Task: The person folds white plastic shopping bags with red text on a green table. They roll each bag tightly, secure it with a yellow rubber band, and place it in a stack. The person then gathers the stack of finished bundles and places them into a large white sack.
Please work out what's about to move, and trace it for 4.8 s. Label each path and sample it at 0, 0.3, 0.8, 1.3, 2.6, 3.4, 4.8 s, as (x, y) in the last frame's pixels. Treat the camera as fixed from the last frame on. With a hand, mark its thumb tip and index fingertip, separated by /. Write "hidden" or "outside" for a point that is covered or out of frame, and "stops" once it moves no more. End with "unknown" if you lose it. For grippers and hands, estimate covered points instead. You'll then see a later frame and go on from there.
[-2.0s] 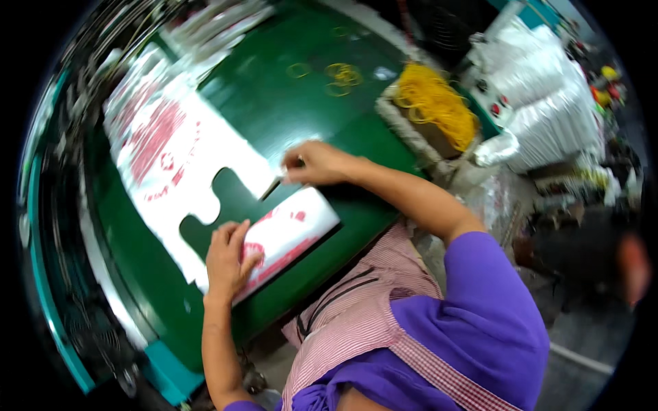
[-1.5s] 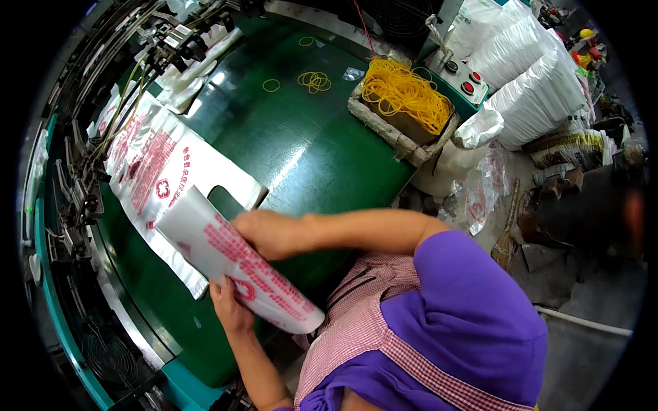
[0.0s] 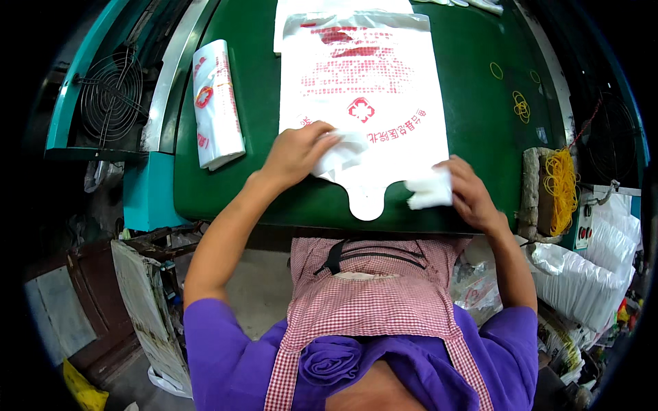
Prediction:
white bag bundle with red print: (360, 103) (358, 100) (357, 90) (362, 124) (369, 178) (371, 179) (196, 102)
white bag bundle with red print: (334, 6) (334, 6) (334, 6) (334, 6) (334, 6) (334, 6) outside
white plastic offcuts: hidden hidden hidden (363, 40) (363, 40) (363, 40) (501, 196)
yellow rubber band: (497, 70) (497, 70) (497, 70) (497, 70) (495, 72) (462, 127) hidden
left hand: (329, 140)/(329, 137) (340, 188)/(365, 170) (358, 113)/(355, 86) (323, 166)/(342, 157) (371, 187)/(365, 160) (347, 195)/(356, 149) (341, 38)/(342, 14)
right hand: (444, 193)/(434, 181) (375, 157)/(380, 146) (376, 162)/(384, 119) (444, 134)/(425, 123) (492, 76)/(499, 77) (498, 185)/(484, 95) (518, 209)/(519, 184)

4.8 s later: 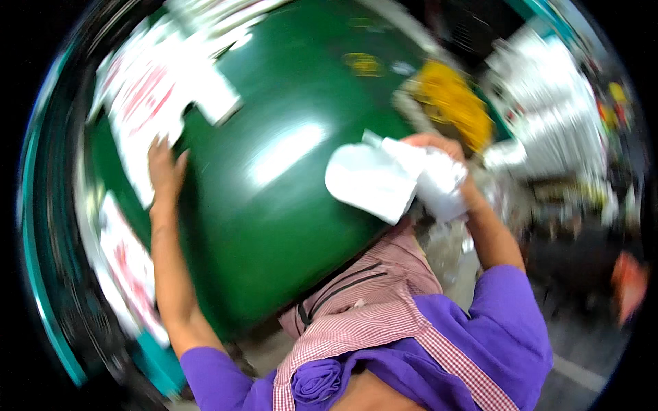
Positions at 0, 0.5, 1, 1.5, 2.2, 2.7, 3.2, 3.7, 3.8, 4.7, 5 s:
white bag bundle with red print: (154, 92) (163, 94) (164, 127) (227, 214) (231, 212) (229, 210) (229, 218) (254, 246) (261, 265) (262, 255) (278, 257)
white plastic offcuts: (391, 177) (511, 161) hidden hidden hidden hidden hidden hidden hidden hidden hidden
left hand: (181, 152)/(167, 133) (175, 170)/(171, 153) (186, 177)/(182, 180) (263, 328)/(248, 299) (261, 288)/(263, 263) (272, 279)/(271, 252) (239, 255)/(223, 232) (251, 299)/(260, 282) (256, 307)/(259, 293) (225, 266)/(216, 261) (280, 272)/(260, 248)
right hand: (415, 174)/(400, 148) (525, 154)/(525, 150) (523, 141)/(524, 138) (377, 246)/(336, 234) (271, 243)/(269, 229) (300, 62)/(306, 41) (297, 253)/(268, 219) (300, 187)/(280, 180) (314, 228)/(284, 217) (279, 212)/(286, 196) (287, 67)/(294, 53)

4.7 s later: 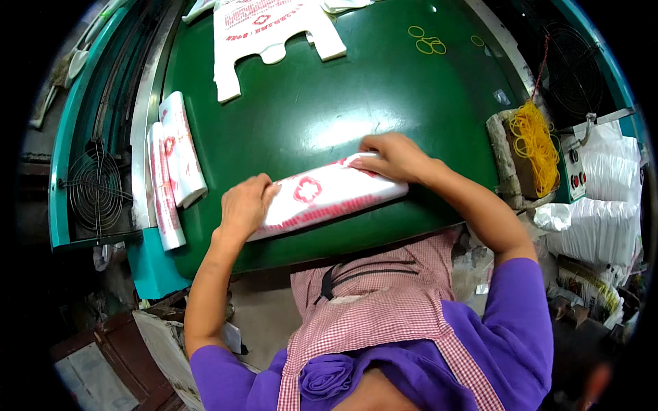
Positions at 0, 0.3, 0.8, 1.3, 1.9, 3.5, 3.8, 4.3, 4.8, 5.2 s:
white bag bundle with red print: (164, 186) (164, 186) (164, 186) (164, 186) (149, 160) (148, 166) stops
white bag bundle with red print: (324, 195) (338, 208) (332, 143) (273, 175) (249, 125) (181, 135) stops
white bag bundle with red print: (267, 29) (267, 29) (267, 29) (267, 29) (267, 29) (298, 145) (298, 155) (298, 146) stops
yellow rubber band: (425, 46) (422, 45) (367, 96) (249, 236) (216, 140) hidden hidden hidden hidden hidden
left hand: (276, 193)/(270, 185) (329, 220)/(319, 191) (303, 164)/(310, 143) (252, 177)/(238, 168) (161, 195)/(154, 165) (280, 278)/(294, 248) (254, 263)/(265, 249) (300, 227)/(314, 206) (296, 186)/(294, 181) (294, 207)/(301, 182)
right hand: (356, 166)/(366, 155) (408, 49)/(417, 39) (344, 144)/(336, 127) (328, 226)/(291, 188) (242, 132)/(237, 112) (402, 245)/(372, 200) (406, 233)/(382, 216) (327, 203)/(326, 189) (347, 90)/(348, 64) (331, 217)/(317, 185)

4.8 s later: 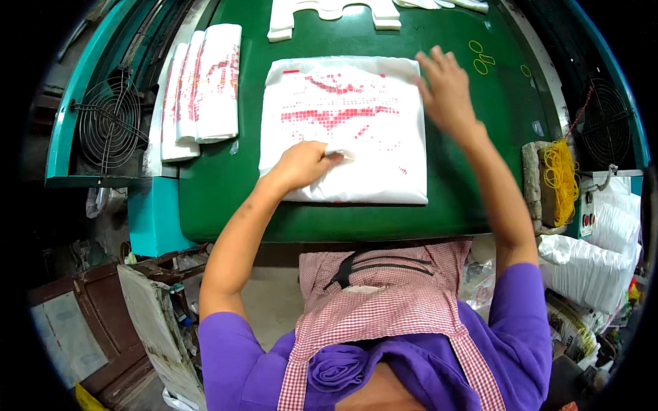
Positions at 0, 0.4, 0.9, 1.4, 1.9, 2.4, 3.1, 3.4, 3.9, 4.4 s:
white bag bundle with red print: (344, 128) (348, 123) (352, 176) (352, 171) (360, 181) (376, 162) (317, 132) (265, 68) (234, 87) (239, 90)
white bag bundle with red print: (331, 10) (331, 10) (331, 10) (331, 10) (331, 10) (331, 10) (331, 10) (331, 10) outside (355, 106)
yellow rubber band: (450, 68) (450, 68) (450, 68) (450, 68) (450, 68) (411, 88) (324, 141) (258, 59) hidden hidden
left hand: (339, 161)/(336, 157) (331, 182)/(347, 158) (317, 211)/(324, 201) (336, 184)/(340, 173) (337, 166)/(334, 147) (354, 185)/(345, 152) (292, 121)/(287, 110) (277, 115)/(266, 80) (245, 141)/(247, 127) (318, 242)/(331, 203)
right hand: (412, 81)/(419, 58) (371, 201)/(366, 165) (416, 183)/(406, 155) (427, 181)/(411, 162) (401, 156)/(403, 147) (418, 100)/(415, 92) (385, 181)/(369, 144) (267, 79)/(273, 58) (354, 26)/(350, 24) (416, 221)/(402, 169)

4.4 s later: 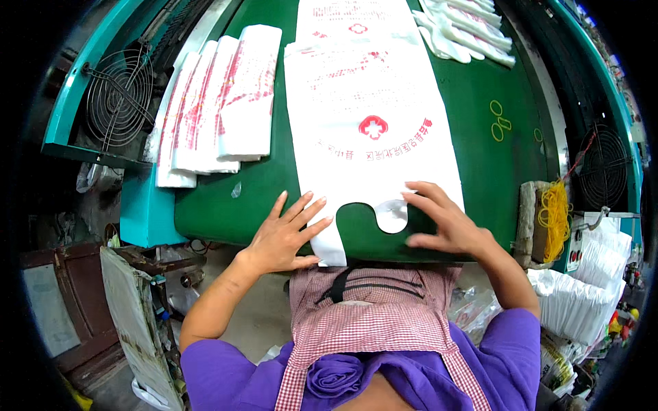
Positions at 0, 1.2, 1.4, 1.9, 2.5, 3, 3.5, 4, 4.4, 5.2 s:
white bag bundle with red print: (368, 128) (363, 150) (359, 146) (364, 149) (348, 214) (365, 201) (367, 201) (399, 166) (372, 207) (268, 90)
white bag bundle with red print: (355, 21) (355, 21) (355, 21) (355, 21) (355, 21) (355, 21) (355, 21) (355, 21) (355, 21) (357, 43)
yellow rubber band: (498, 132) (498, 132) (498, 132) (498, 132) (498, 132) (498, 132) (498, 132) (483, 140) (467, 150) hidden
left hand: (311, 257)/(329, 220) (325, 240)/(353, 228) (334, 224)/(358, 212) (332, 211)/(356, 185) (308, 242)/(318, 231) (333, 228)/(350, 209) (356, 206)/(353, 170) (378, 170)/(381, 153) (368, 205)/(366, 171) (265, 136)/(275, 116)
right hand: (412, 246)/(404, 194) (367, 218)/(375, 205) (386, 190)/(385, 166) (379, 236)/(383, 195) (406, 232)/(382, 225) (400, 257)/(408, 209) (443, 146)/(446, 133) (414, 168)/(408, 151) (499, 210)/(501, 143) (368, 86)/(374, 79)

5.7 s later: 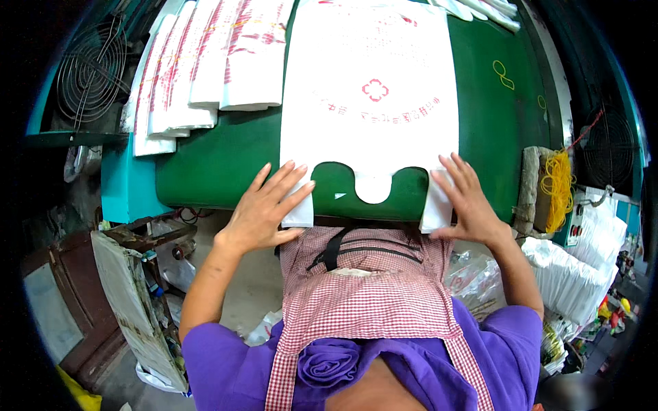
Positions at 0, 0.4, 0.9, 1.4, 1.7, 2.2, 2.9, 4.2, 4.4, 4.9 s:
white bag bundle with red print: (372, 90) (389, 97) (387, 93) (386, 73) (405, 75) (395, 150) (416, 168) (404, 123) (404, 141) (357, 75)
yellow rubber band: hidden hidden hidden hidden hidden (512, 168) (512, 168) (485, 159) (476, 156) hidden
left hand: (296, 226)/(313, 189) (312, 151)/(314, 145) (350, 200)/(373, 181) (359, 93)/(363, 72) (342, 124)/(365, 105) (317, 166)/(335, 151) (336, 195)/(354, 173) (350, 102)/(362, 92) (357, 141)/(385, 128) (320, 64)/(320, 41)
right hand: (436, 223)/(429, 179) (455, 201)/(447, 191) (390, 153)/(392, 134) (387, 131)/(396, 95) (409, 158)/(418, 124) (417, 176)/(411, 151) (458, 188)/(437, 171) (416, 120)/(422, 99) (471, 122)/(463, 101) (362, 104)/(379, 56)

